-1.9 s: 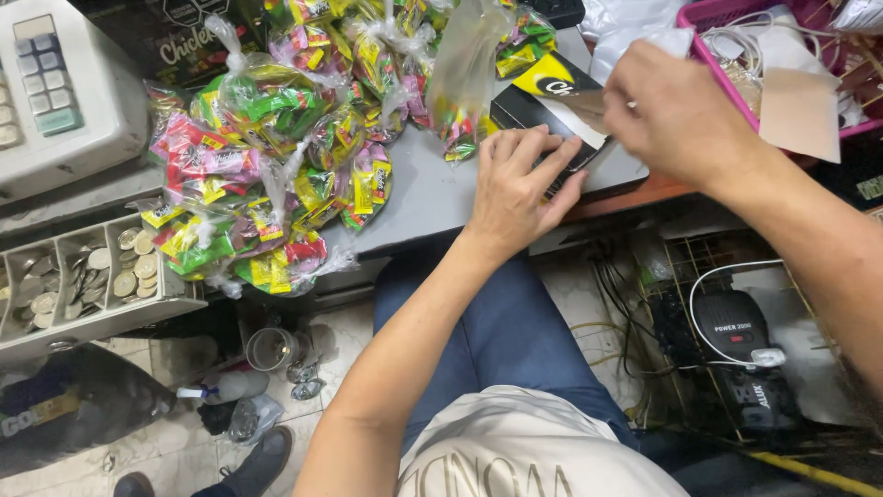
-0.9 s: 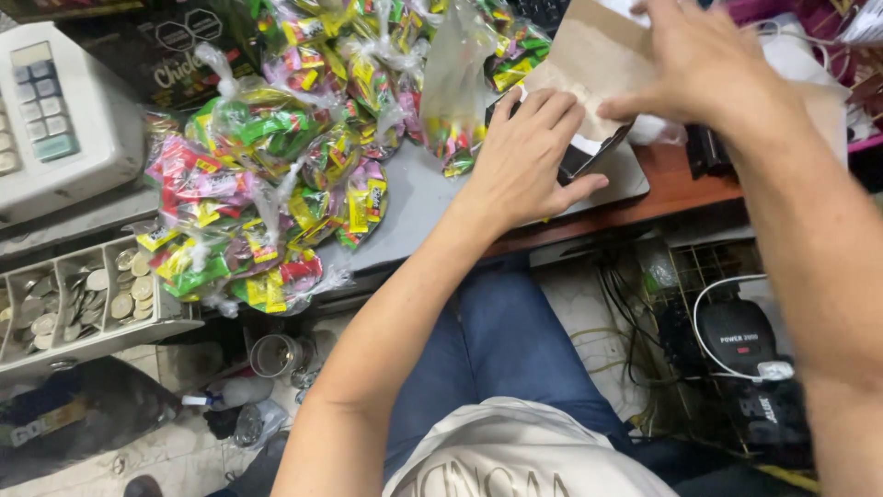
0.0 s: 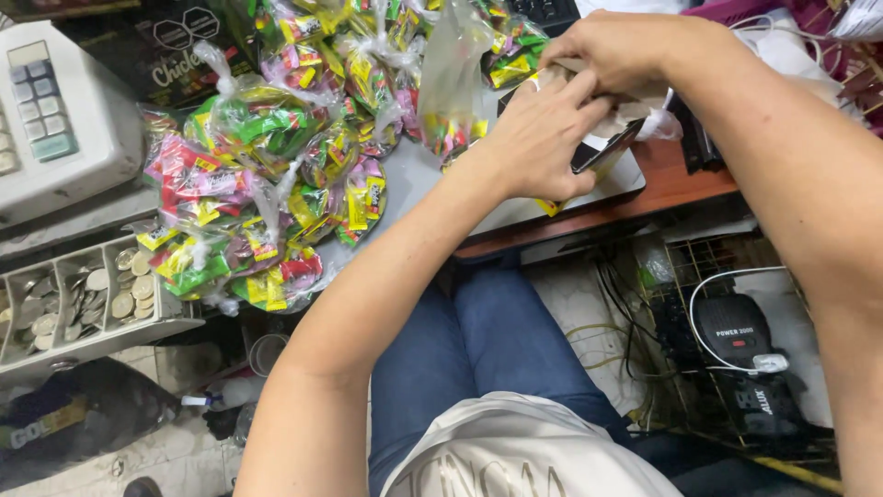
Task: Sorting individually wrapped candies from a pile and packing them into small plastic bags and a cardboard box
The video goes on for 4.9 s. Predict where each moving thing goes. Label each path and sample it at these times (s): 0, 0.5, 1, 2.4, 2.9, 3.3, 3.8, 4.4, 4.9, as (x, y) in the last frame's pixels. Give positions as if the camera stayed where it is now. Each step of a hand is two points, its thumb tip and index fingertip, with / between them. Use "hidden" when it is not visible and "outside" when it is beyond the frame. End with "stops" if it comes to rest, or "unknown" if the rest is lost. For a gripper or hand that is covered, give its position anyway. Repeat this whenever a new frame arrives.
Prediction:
yellow and black Chiclets cardboard box: (579, 138) (579, 148) (551, 157) (539, 131) (553, 131) (544, 140) stops
small clear plastic bag of candies: (453, 86) (453, 86) (453, 86) (453, 86) (453, 86) (442, 101) (455, 97) (440, 110) (443, 104)
left hand: (594, 177)/(605, 107) (602, 206)/(574, 116) (521, 187)/(526, 160) (516, 147)/(485, 72) (528, 132)/(511, 75) (425, 37)/(427, 17) (438, 57)/(475, 36) (443, 57)/(424, 56) (410, 75)/(466, 51)
right hand: (592, 84)/(556, 83) (574, 86)/(558, 68) (585, 122)/(615, 112) (569, 62)/(559, 52) (535, 37)/(562, 28) (540, 118)/(546, 116) (483, 7)/(484, 17) (551, 89)/(536, 85) (560, 53)/(553, 55)

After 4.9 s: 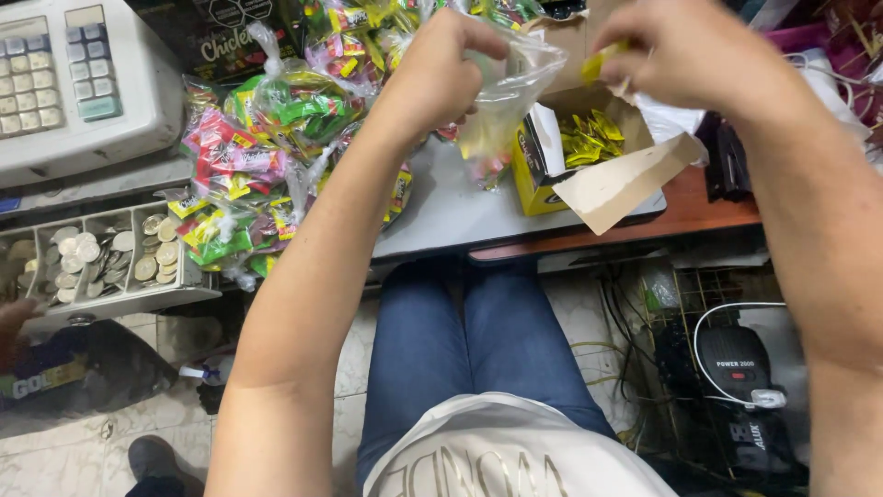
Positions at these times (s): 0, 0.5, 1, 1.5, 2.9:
small clear plastic bag of candies: (499, 110) (500, 143) (501, 145) (507, 128) (498, 128)
left hand: (454, 79)/(511, 61) (495, 96)/(505, 40) (488, 99)/(505, 54) (489, 94)/(500, 35) (485, 92)/(500, 45)
right hand: (602, 73)/(593, 74) (589, 72)/(581, 68) (622, 85)/(616, 99) (614, 63)/(606, 72) (583, 38)/(589, 42)

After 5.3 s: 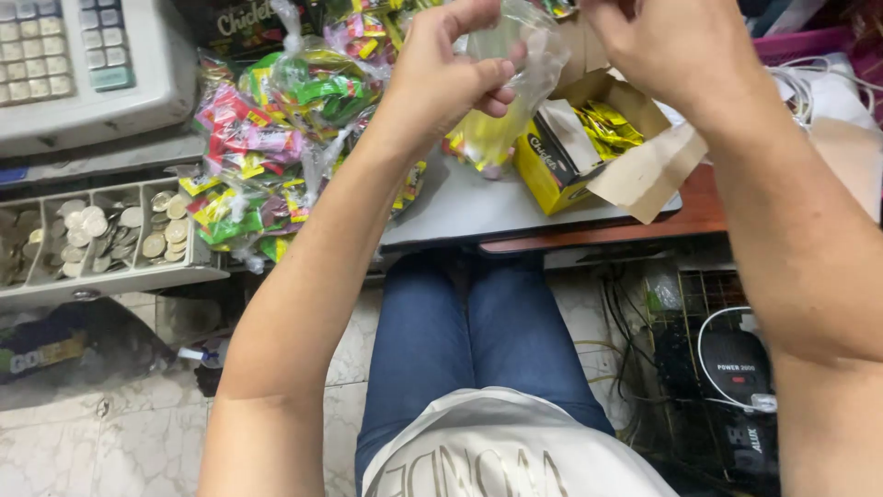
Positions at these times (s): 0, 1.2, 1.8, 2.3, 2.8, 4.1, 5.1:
yellow and black Chiclets cardboard box: (586, 146) (586, 146) (586, 146) (586, 146) (643, 123) (661, 95) (661, 95)
small clear plastic bag of candies: (508, 104) (510, 98) (508, 102) (500, 99) (503, 101) (488, 171) (524, 227)
left hand: (522, 59)/(506, 14) (506, 72)/(505, 18) (505, 74)/(507, 20) (494, 75)/(495, 19) (489, 45)/(500, 19) (505, 179)/(514, 192) (515, 206)/(535, 183)
right hand: (619, 46)/(592, 49) (598, 132)/(591, 102) (653, 65)/(630, 65) (581, 73)/(582, 55) (603, 161)/(640, 149) (617, 173)/(588, 181) (526, 206)/(530, 181)

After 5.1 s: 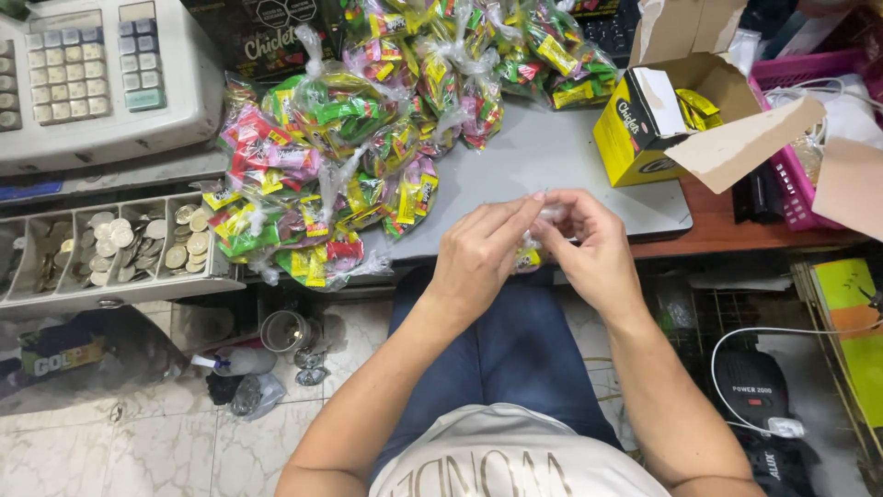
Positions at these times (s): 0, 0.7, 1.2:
left hand: (521, 226)/(541, 204) (511, 232)/(519, 228) (511, 233)/(488, 224)
right hand: (532, 226)/(536, 201) (527, 239)/(544, 217) (519, 234)/(516, 221)

